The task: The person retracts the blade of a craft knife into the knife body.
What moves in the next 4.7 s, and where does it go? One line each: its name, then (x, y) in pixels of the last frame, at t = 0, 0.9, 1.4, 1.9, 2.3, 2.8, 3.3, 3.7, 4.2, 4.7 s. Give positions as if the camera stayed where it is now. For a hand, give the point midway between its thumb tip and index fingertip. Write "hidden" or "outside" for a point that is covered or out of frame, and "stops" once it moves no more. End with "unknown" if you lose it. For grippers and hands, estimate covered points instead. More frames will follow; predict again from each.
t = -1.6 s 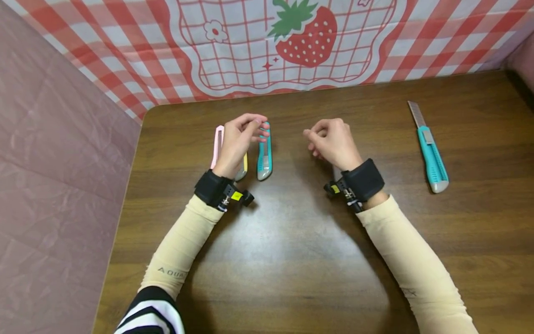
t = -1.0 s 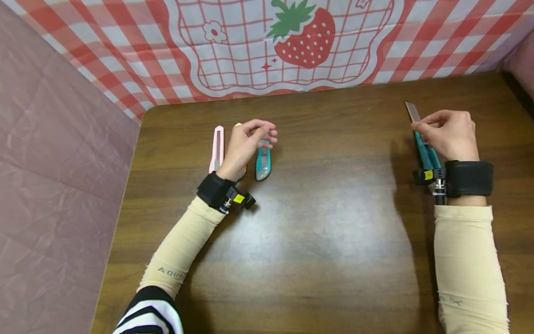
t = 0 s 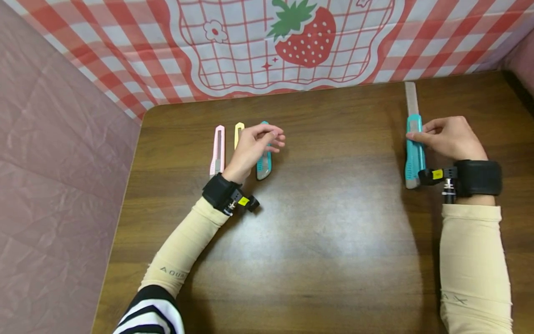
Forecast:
teal craft knife: (414, 148) (317, 136) (309, 132) (309, 134) stops
left hand: (285, 132) (304, 147) (308, 153) stops
right hand: (418, 136) (322, 123) (313, 119) (314, 117) stops

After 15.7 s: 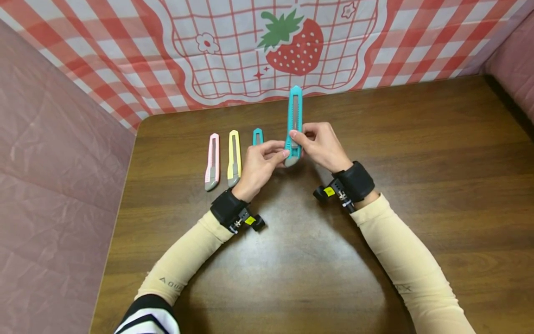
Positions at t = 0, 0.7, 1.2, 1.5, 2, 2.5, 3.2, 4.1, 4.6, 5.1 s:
teal craft knife: (295, 125) (293, 124) (293, 122) (293, 122) (293, 124) (291, 124) (293, 132) (279, 152) stops
left hand: (293, 148) (292, 147) (292, 146) (292, 146) (291, 147) (290, 147) (287, 148) (264, 129) stops
right hand: (296, 137) (295, 135) (295, 133) (295, 133) (295, 137) (294, 137) (296, 143) (285, 157) stops

